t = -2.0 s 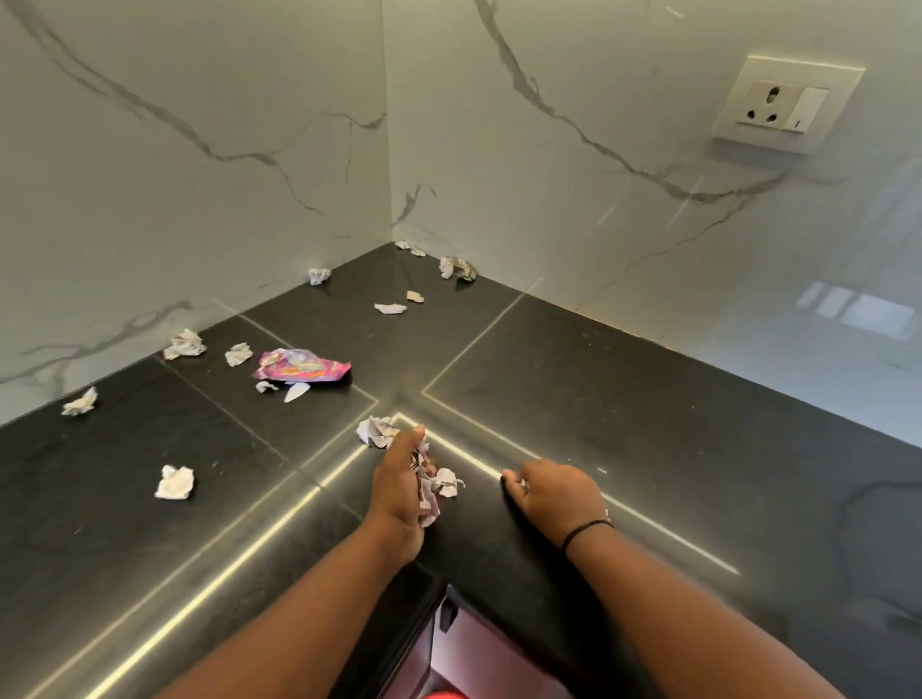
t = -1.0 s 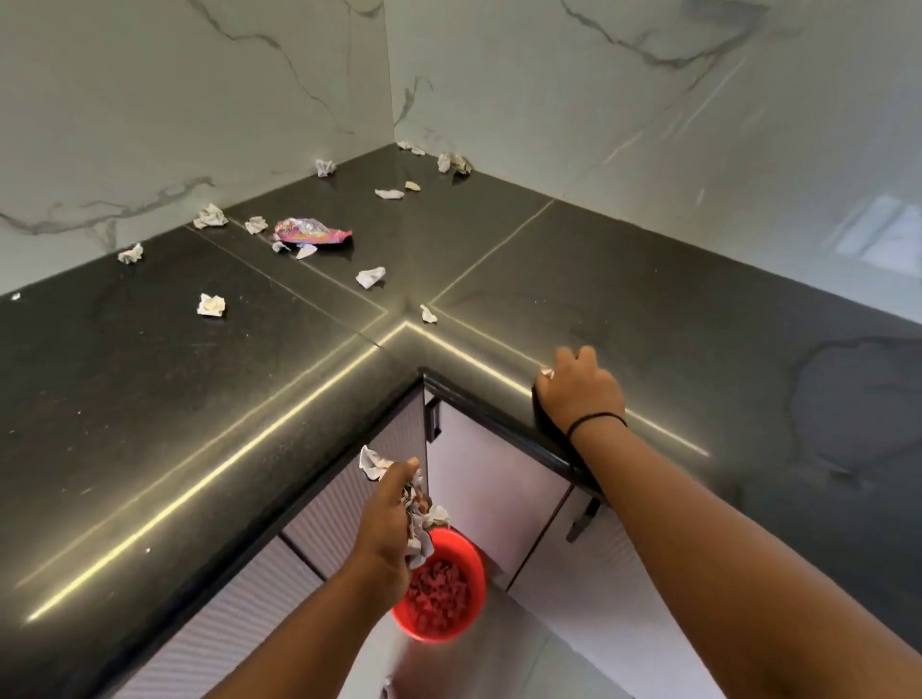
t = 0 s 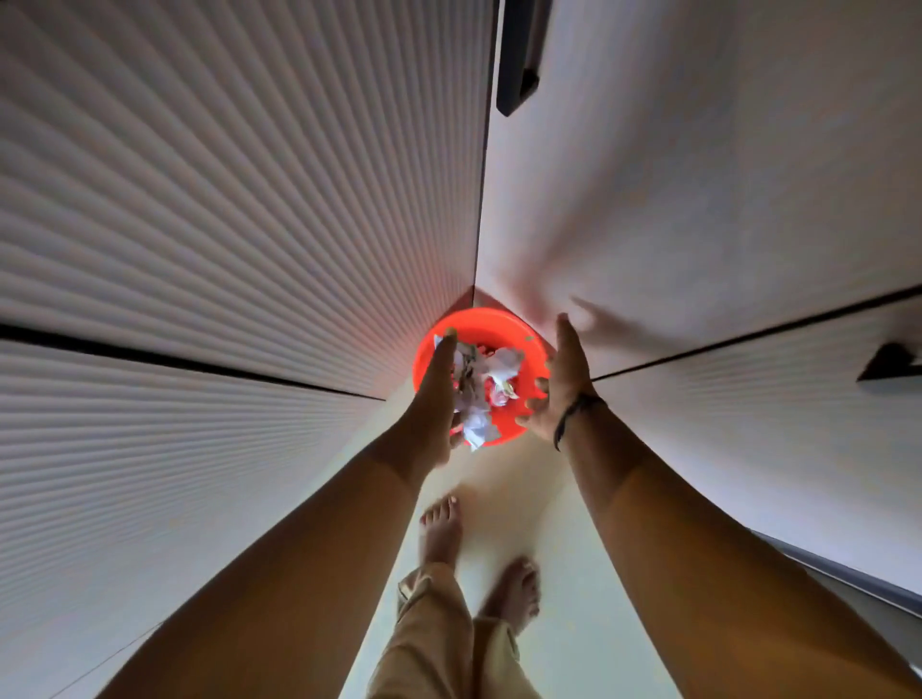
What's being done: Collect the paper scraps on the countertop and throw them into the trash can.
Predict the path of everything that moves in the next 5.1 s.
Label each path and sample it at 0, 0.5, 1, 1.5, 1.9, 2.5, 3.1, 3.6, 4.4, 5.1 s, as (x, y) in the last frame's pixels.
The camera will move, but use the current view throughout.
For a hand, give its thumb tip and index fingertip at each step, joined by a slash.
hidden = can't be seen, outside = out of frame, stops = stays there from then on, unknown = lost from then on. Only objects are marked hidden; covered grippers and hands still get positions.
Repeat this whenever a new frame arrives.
left hand: (458, 341)/(488, 376) (494, 412)/(490, 450) unknown
right hand: (557, 317)/(522, 343) (567, 415)/(564, 451) unknown

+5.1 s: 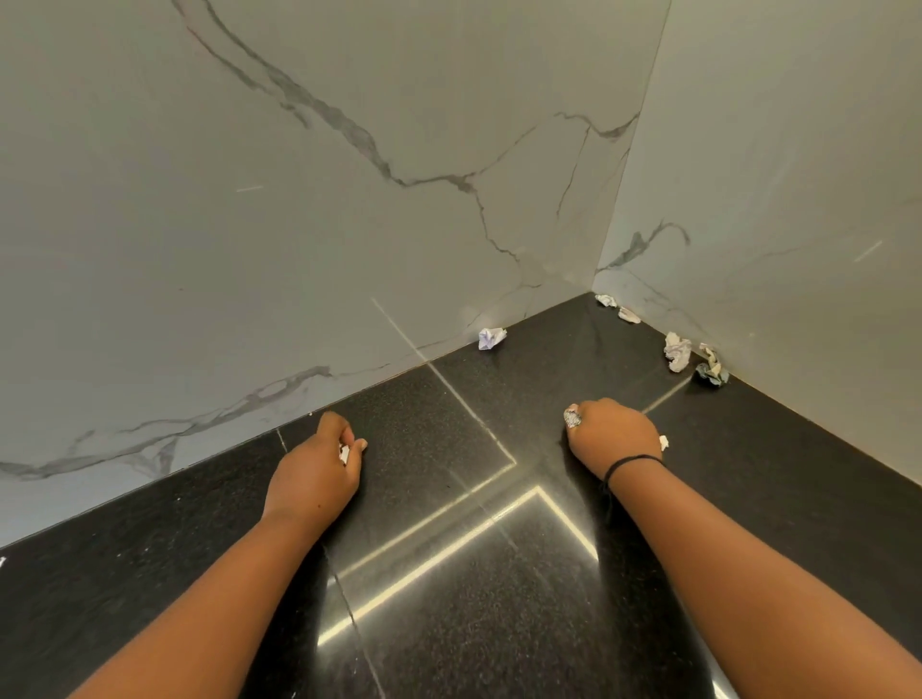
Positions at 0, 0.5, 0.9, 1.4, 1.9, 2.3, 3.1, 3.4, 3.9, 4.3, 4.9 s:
pink wrapper: (572, 418) (643, 461) hidden hidden hidden hidden hidden hidden outside outside hidden
crumpled paper ball: (344, 453) (340, 589) outside outside outside outside outside hidden outside outside hidden
small cream paper scrap: (663, 442) (663, 442) (663, 442) (663, 442) (703, 460) (805, 643) outside hidden hidden hidden hidden
left hand: (363, 438)/(348, 442) (365, 566)/(347, 579) outside outside outside outside outside unknown
right hand: (576, 407)/(582, 418) (669, 466)/(656, 449) (691, 563)/(687, 548) (794, 538)/(791, 526) (690, 461)/(690, 459) (769, 621)/(782, 646) outside unknown

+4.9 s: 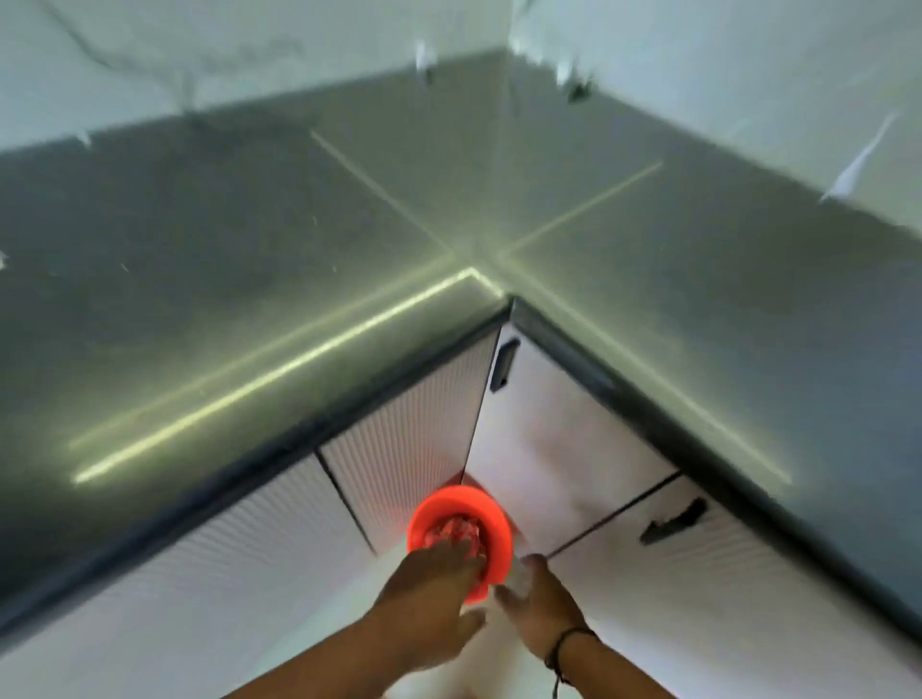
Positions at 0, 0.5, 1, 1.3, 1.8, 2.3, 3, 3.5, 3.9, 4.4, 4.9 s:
small white paper ball: (424, 56) (424, 56) (424, 56) (424, 56) (424, 56) (448, 75) (451, 71) (470, 113) (514, 151) (489, 302) (437, 565)
left hand: (489, 611)/(483, 568) (447, 397)/(435, 316) (500, 264)/(479, 245) (512, 200)/(500, 172) (498, 124)/(474, 135) (456, 78)/(438, 73) (448, 65)/(442, 70) (464, 117)/(461, 123) (512, 157)/(514, 164) (510, 305)/(512, 297) (451, 574)/(445, 574)
right hand: (478, 583)/(511, 564) (508, 391)/(519, 336) (602, 263)/(626, 239) (621, 196)/(639, 187) (575, 105)/(596, 105) (535, 80)/(542, 82) (510, 64)/(521, 77) (526, 125)/(531, 147) (568, 128)/(577, 150) (519, 283)/(533, 320) (470, 553)/(467, 572)

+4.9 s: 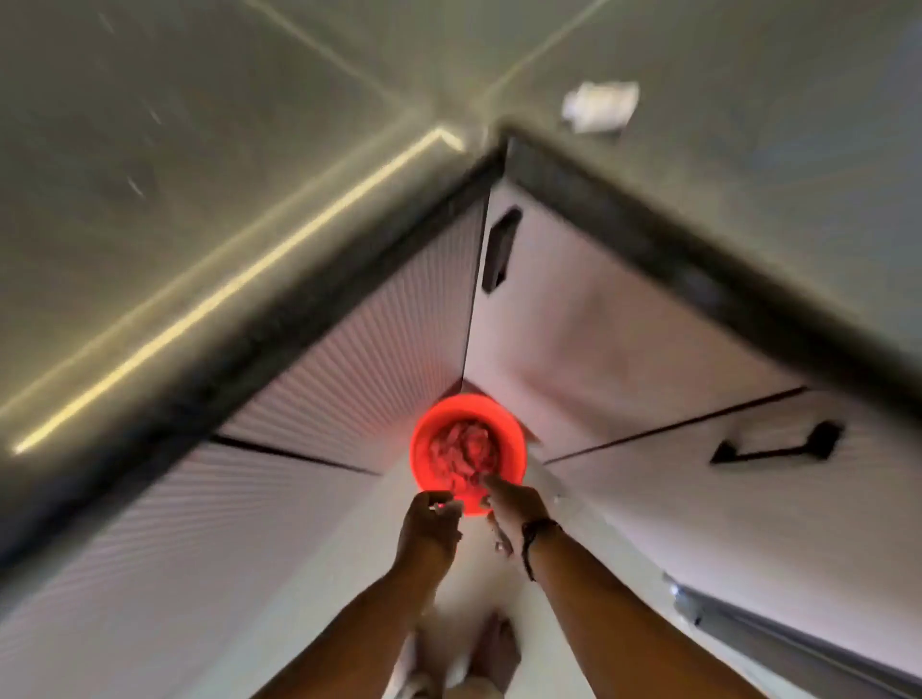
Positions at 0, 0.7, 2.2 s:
left hand: (462, 509)/(455, 509) (481, 462)/(467, 450) (426, 223)/(400, 61)
right hand: (483, 479)/(482, 504) (501, 432)/(516, 438) (485, 413)/(477, 378)

